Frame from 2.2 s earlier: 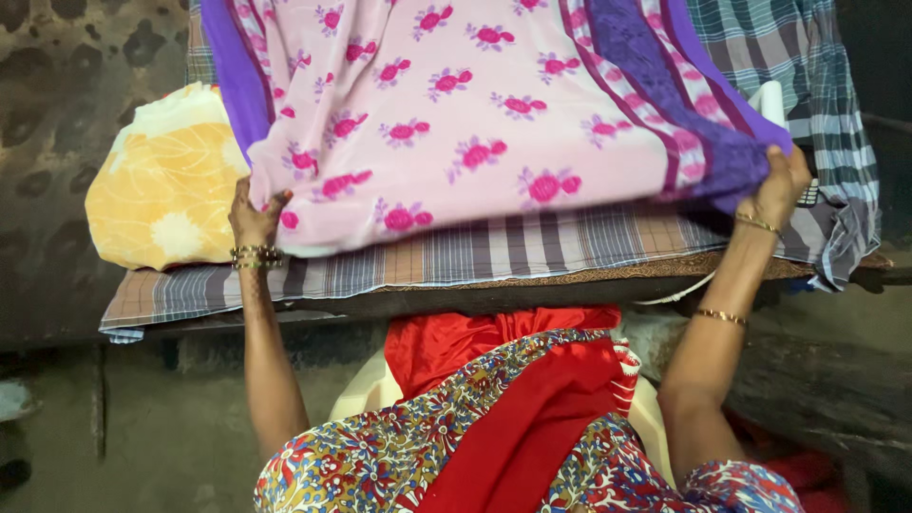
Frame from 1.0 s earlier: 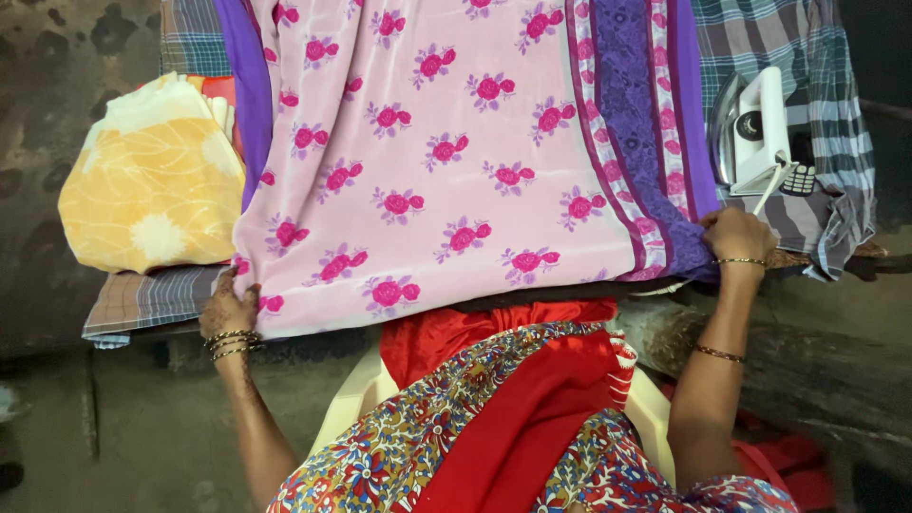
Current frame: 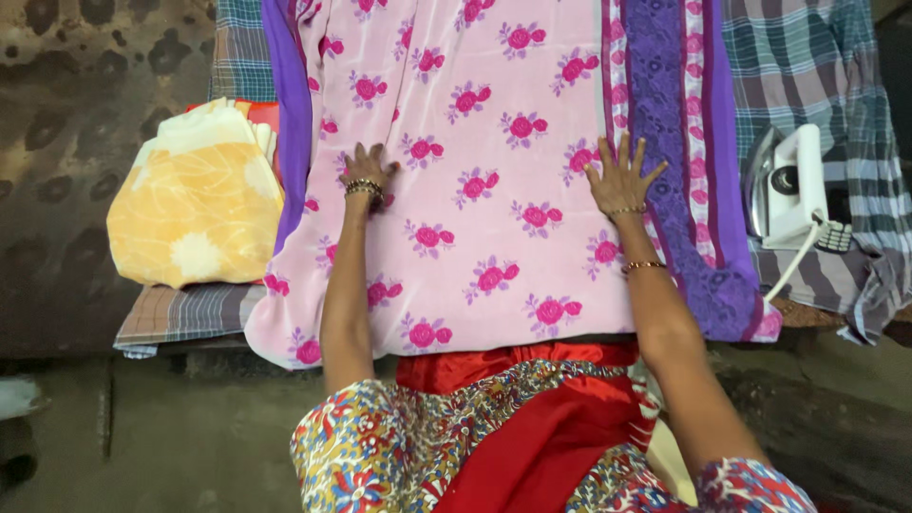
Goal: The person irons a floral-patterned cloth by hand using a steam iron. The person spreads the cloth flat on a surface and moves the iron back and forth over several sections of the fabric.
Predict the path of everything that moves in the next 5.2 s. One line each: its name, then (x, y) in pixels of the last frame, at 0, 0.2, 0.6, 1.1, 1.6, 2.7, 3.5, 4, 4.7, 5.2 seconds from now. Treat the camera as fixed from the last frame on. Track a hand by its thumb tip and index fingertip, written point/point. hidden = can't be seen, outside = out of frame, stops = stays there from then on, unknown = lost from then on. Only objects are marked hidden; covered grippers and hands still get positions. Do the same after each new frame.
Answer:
pink floral cloth with purple border: (506, 171) (508, 173) (503, 172) (506, 173) (501, 171) (500, 181) (500, 194) (497, 196) stops
left hand: (397, 166)/(377, 145) (368, 126)/(343, 102) (353, 72)/(326, 48) (342, 64)/(319, 39) (300, 44)/(275, 17) (480, 211)/(462, 183) (471, 255)/(447, 225) (338, 255)/(301, 242) (294, 248)/(288, 260) (488, 258)/(483, 246)
right hand: (587, 166)/(605, 137) (594, 160)/(613, 132) (594, 167)/(616, 137) (593, 165)/(613, 137) (593, 167)/(612, 138) (593, 166)/(611, 137) (673, 198)/(695, 173) (699, 223)/(714, 199) (721, 230)/(726, 204) (715, 254)/(742, 222)

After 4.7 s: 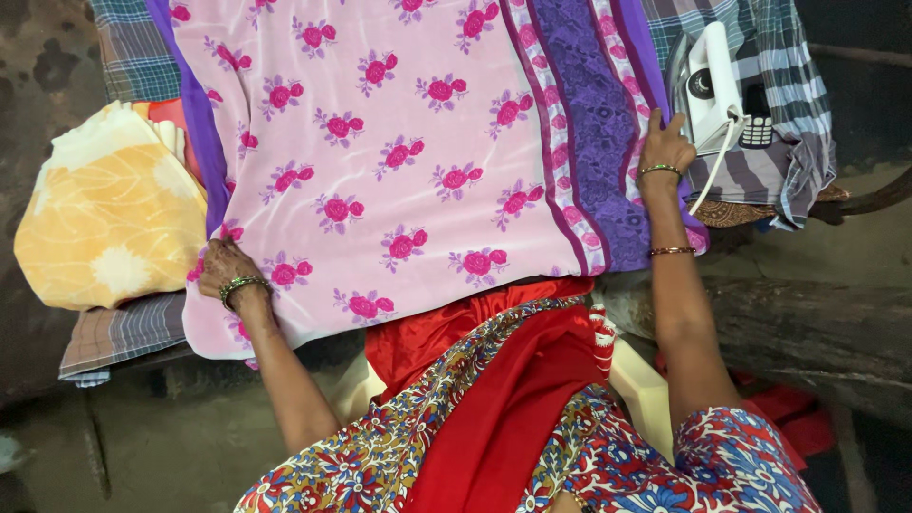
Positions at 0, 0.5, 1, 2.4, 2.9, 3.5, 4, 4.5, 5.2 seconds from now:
pink floral cloth with purple border: (425, 150) (429, 151) (433, 156) (427, 162) (424, 162) (424, 158) (418, 158) (416, 168) (415, 169)
white electric iron with cord: (704, 88) (704, 88) (704, 88) (719, 67) (618, 93) (594, 79) (503, 169) (527, 130) (532, 158)
left hand: (227, 237)/(224, 250) (428, 209)/(420, 197) (512, 264)/(509, 259) (604, 244)/(616, 209) (602, 243)/(616, 210) (570, 222)/(582, 205) (326, 186)/(301, 171) (305, 197)/(278, 179) (303, 194)/(278, 178)
right hand: (660, 137)/(662, 108) (655, 163)/(677, 124) (691, 158)/(695, 154) (719, 44)/(750, 5) (614, 72)/(641, 55) (574, 47)/(601, 35) (467, 174)/(484, 145) (488, 115)/(516, 99) (497, 150)/(524, 131)

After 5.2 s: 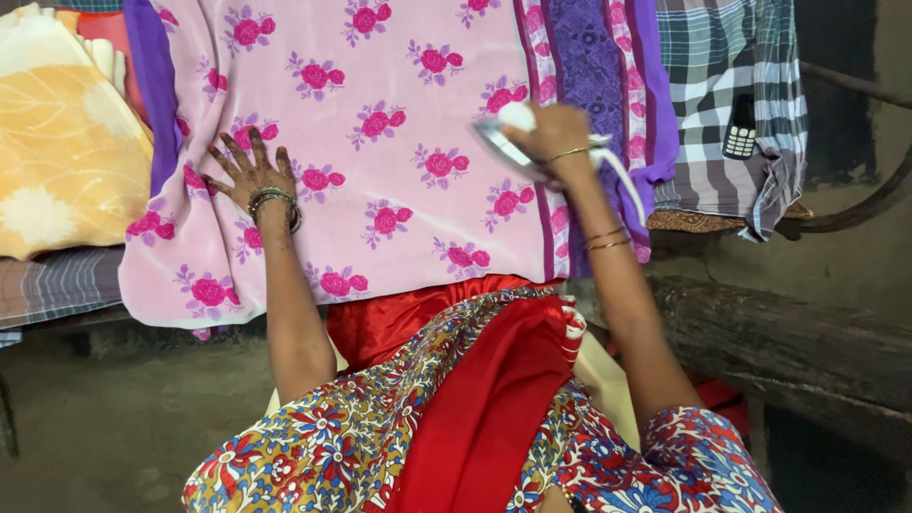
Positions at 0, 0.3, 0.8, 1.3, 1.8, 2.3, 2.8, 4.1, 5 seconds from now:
pink floral cloth with purple border: (406, 140) (409, 137) (411, 128) (415, 128) (416, 121) (413, 94) (413, 99) (415, 146) (419, 148)
white electric iron with cord: (530, 145) (618, 115) (583, 118) (647, 100) (628, 59) (638, 14) outside (529, 123) (510, 115)
left hand: (280, 149)/(251, 127) (283, 147)/(254, 125) (284, 145)/(253, 123) (290, 143)/(259, 112) (300, 140)/(277, 114) (305, 133)/(282, 105) (305, 134)/(281, 105) (293, 146)/(269, 122) (512, 203)/(499, 179)
right hand: (500, 132)/(528, 116) (590, 87)/(623, 88) (549, 108)/(576, 93) (625, 73)/(659, 72) (601, 42)/(638, 32) outside outside (502, 113)/(525, 85) (651, 185)/(660, 183)

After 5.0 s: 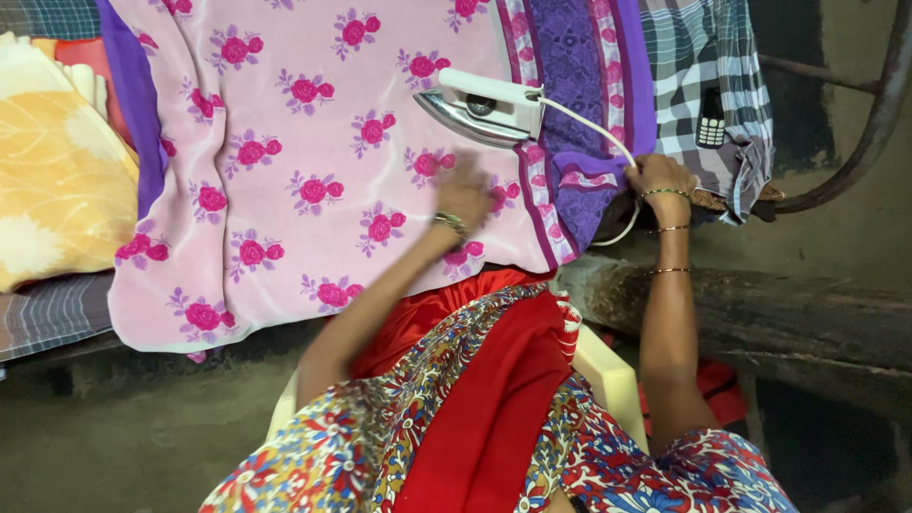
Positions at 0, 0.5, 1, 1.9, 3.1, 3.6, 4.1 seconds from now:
pink floral cloth with purple border: (399, 147) (403, 144) (401, 129) stops
left hand: (493, 195)/(480, 173) (571, 246)/(594, 226) (576, 283)/(574, 279) (277, 158)/(253, 134) stops
right hand: (625, 169)/(633, 167) (674, 48)/(660, 48) unknown

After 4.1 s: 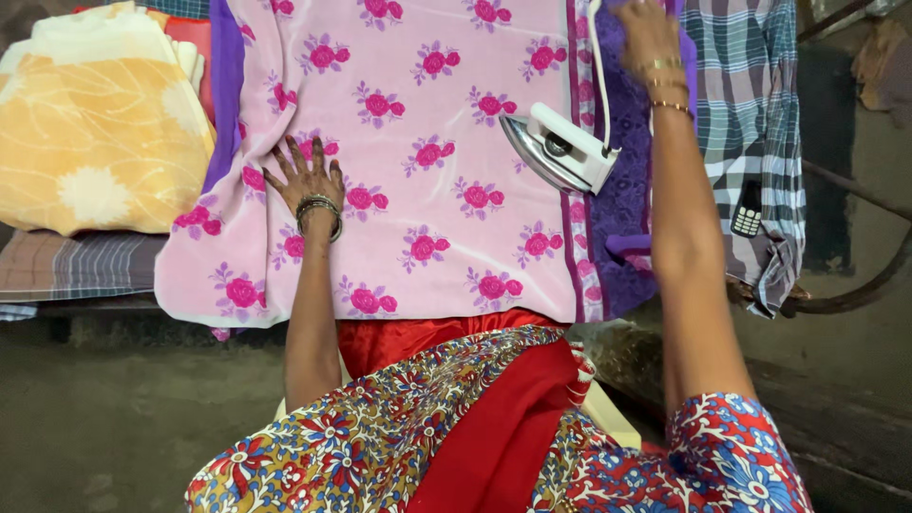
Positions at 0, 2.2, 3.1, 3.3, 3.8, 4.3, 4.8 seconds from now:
left hand: (333, 162)/(313, 134) (573, 294)/(581, 278) (330, 164)/(311, 138) (329, 162)/(310, 136) (328, 160)/(307, 131) (321, 160)/(301, 133) (321, 156)/(299, 127)

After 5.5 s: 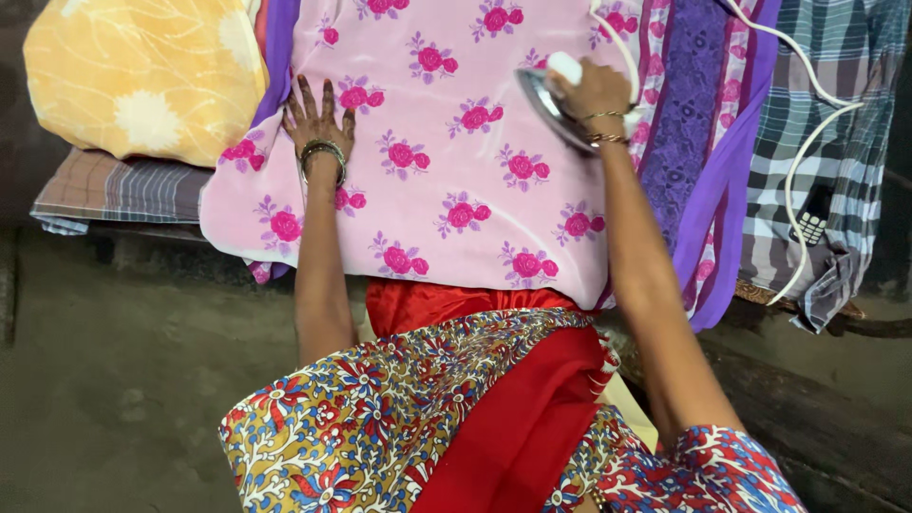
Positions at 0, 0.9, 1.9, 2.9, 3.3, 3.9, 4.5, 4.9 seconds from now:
pink floral cloth with purple border: (499, 135) (496, 133) (509, 112) (505, 85) (508, 98) (514, 130) (502, 140) (503, 151)
white electric iron with cord: (570, 105) (555, 74) (436, 63) (419, 1) outside (438, 88) (560, 88) (477, 171)
left hand: (350, 111)/(326, 79) (353, 105)/(302, 79) (322, 91)/(295, 75) (315, 87)/(295, 79) (322, 93)/(310, 88) (326, 94)/(308, 89) (328, 108)/(314, 96) (325, 108)/(314, 102)
right hand: (548, 79)/(578, 75) (528, 35)/(563, 43) (407, 45)/(434, 30) outside outside (403, 74)/(429, 61) (535, 61)/(564, 65) (451, 147)/(478, 141)

